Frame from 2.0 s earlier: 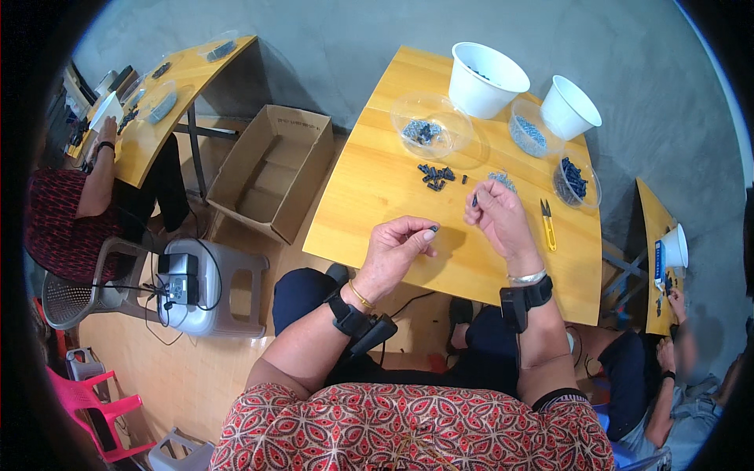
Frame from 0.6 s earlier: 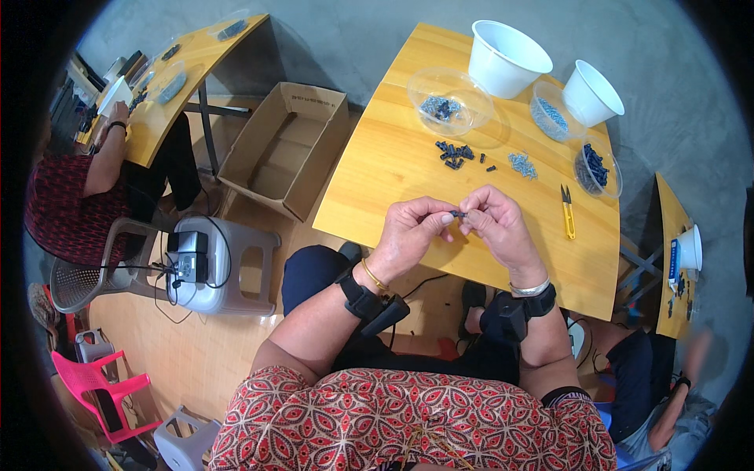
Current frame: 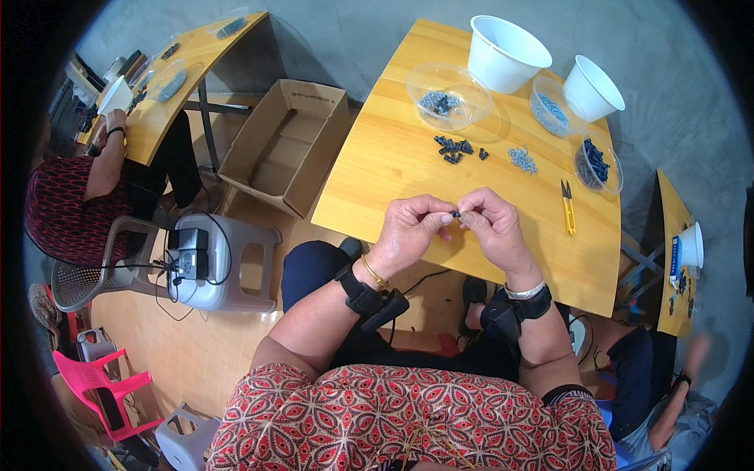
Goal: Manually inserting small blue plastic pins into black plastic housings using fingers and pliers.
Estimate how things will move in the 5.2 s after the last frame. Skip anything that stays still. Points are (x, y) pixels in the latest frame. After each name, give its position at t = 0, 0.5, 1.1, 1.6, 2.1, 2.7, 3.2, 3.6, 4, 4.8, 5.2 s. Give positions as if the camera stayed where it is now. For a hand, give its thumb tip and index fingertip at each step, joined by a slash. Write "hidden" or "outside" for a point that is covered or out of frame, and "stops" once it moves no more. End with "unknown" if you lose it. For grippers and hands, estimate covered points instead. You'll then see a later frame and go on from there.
black plastic housing: (455, 214) (457, 210) (465, 217) (470, 231) hidden hidden (452, 199) (462, 203) (460, 210) hidden hidden
black plastic plug insert: (459, 215) (462, 209) (467, 219) hidden hidden hidden hidden (471, 205) (469, 212) hidden hidden
left hand: (448, 219)/(454, 216) (450, 215)/(455, 213) (462, 226)/(464, 221) (462, 236)/(464, 232) (459, 236)/(459, 237) (456, 237)/(455, 240) (453, 207)/(454, 210) (449, 207)/(456, 207) (451, 215)/(456, 212) (459, 223)/(466, 217) unknown
right hand: (461, 216)/(463, 215) (474, 209)/(472, 201) (470, 231)/(472, 227) (489, 201)/(486, 194) (471, 188)/(466, 180) (467, 196)/(465, 202) (462, 217)/(465, 207) (476, 213)/(478, 206) (475, 217)/(475, 211) (605, 164)/(609, 156) (494, 157)/(491, 150)

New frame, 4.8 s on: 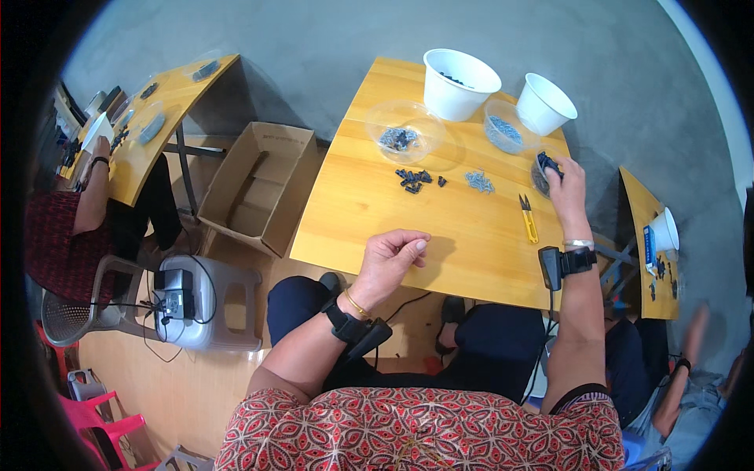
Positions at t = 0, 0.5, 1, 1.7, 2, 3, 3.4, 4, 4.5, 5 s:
black plastic housing: hidden hidden hidden hidden hidden (416, 225) (420, 232) (423, 243) stops
right hand: (556, 172)/(559, 164) (449, 183)/(446, 178) (422, 187)/(407, 175) (417, 201)/(410, 193) (424, 191)/(416, 189) (422, 228)/(420, 223) (432, 235)/(429, 226) (430, 247)/(431, 240) (498, 204)/(497, 200) (488, 209)/(485, 201)

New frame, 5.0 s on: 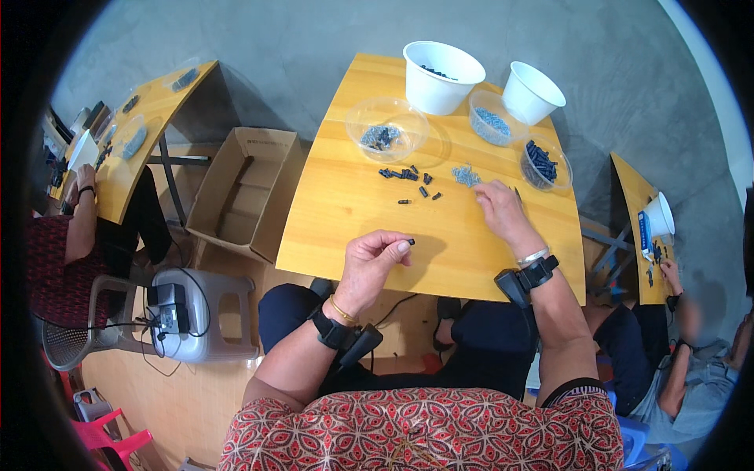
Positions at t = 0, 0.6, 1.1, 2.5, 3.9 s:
black plastic housing: (412, 242) (412, 241) (409, 240) (417, 241) (401, 232)
right hand: (480, 202)/(477, 194) (478, 210)/(474, 202) (463, 213)/(464, 214) (424, 244)/(423, 235) (469, 222)/(464, 215)

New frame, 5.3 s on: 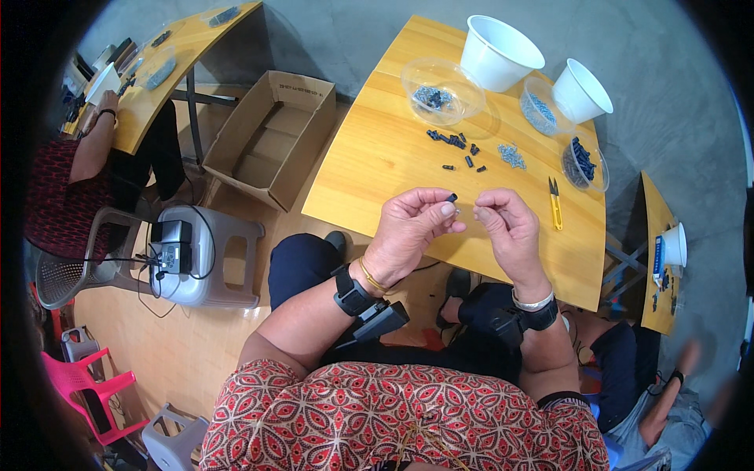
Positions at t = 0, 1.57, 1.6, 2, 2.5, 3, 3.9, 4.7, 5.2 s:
black plastic housing: (451, 198) (460, 215) (462, 215) (459, 219) (461, 214) (449, 206) (454, 209) (455, 216) (458, 214)
black plastic plug insert: (448, 167) (448, 167) (448, 167) (448, 167) (448, 167) (448, 167) (467, 207) (463, 216) (466, 213)
left hand: (444, 209)/(449, 198) (449, 221)/(458, 218) (450, 222)/(458, 218) (452, 223)/(459, 221) (451, 218)/(458, 219) (443, 212)/(448, 212) (442, 213)/(453, 209) (446, 221)/(454, 214) (448, 220)/(459, 214)
right hand: (479, 211)/(479, 205) (473, 217)/(474, 212) (472, 218)/(473, 212) (475, 221)/(471, 219) (464, 236)/(475, 192) (471, 181)/(469, 166) (471, 206)/(471, 204) (465, 216)/(468, 215) (471, 211)/(470, 211)

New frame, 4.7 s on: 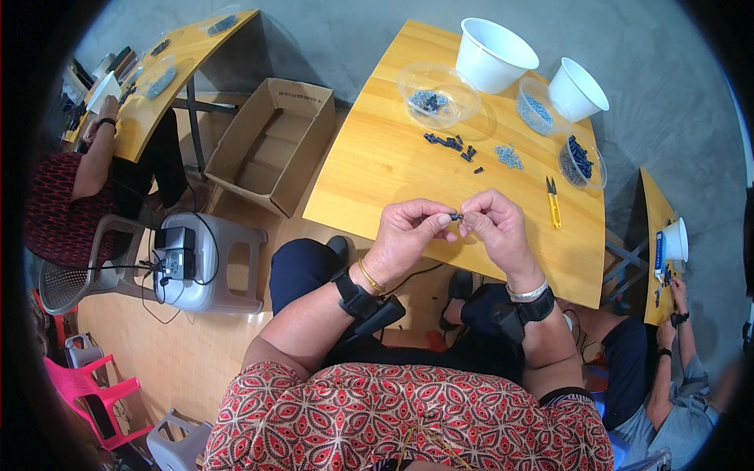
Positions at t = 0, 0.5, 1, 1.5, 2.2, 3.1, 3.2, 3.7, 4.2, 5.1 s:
black plastic housing: (454, 217) (456, 215) (456, 217) (455, 221) (454, 216) hidden hidden hidden (445, 202) (455, 210)
left hand: (444, 222)/(453, 215) (446, 221)/(457, 215) (446, 221)/(456, 215) (449, 225)/(456, 225) (451, 224)/(457, 216) (450, 239)/(451, 236) (451, 241)/(449, 241) (444, 241)/(446, 242) (447, 211)/(448, 214) (443, 213)/(447, 212)
right hand: (463, 216)/(466, 216) (469, 211)/(468, 212) (466, 215)/(468, 215) (460, 220)/(460, 222) (465, 226)/(467, 222) (459, 190)/(453, 184) (458, 193)/(452, 186) (459, 200)/(451, 199) (474, 205)/(473, 198) (469, 215)/(468, 209)

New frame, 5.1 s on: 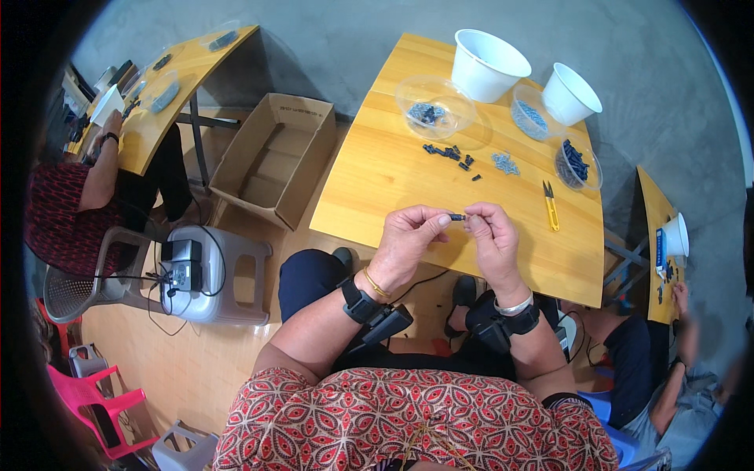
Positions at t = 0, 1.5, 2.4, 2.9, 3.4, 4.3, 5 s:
black plastic housing: hidden (465, 170) (440, 223) (434, 212) (437, 214) (438, 215) (447, 217)
small blue pin: hidden hidden hidden hidden (493, 217) hidden (475, 222)
right hand: (468, 221)/(467, 216) (463, 177)/(464, 173) (509, 207)/(507, 186) (496, 210)/(496, 196) (517, 193)/(514, 186) (484, 223)/(484, 219) (494, 217)/(486, 214)

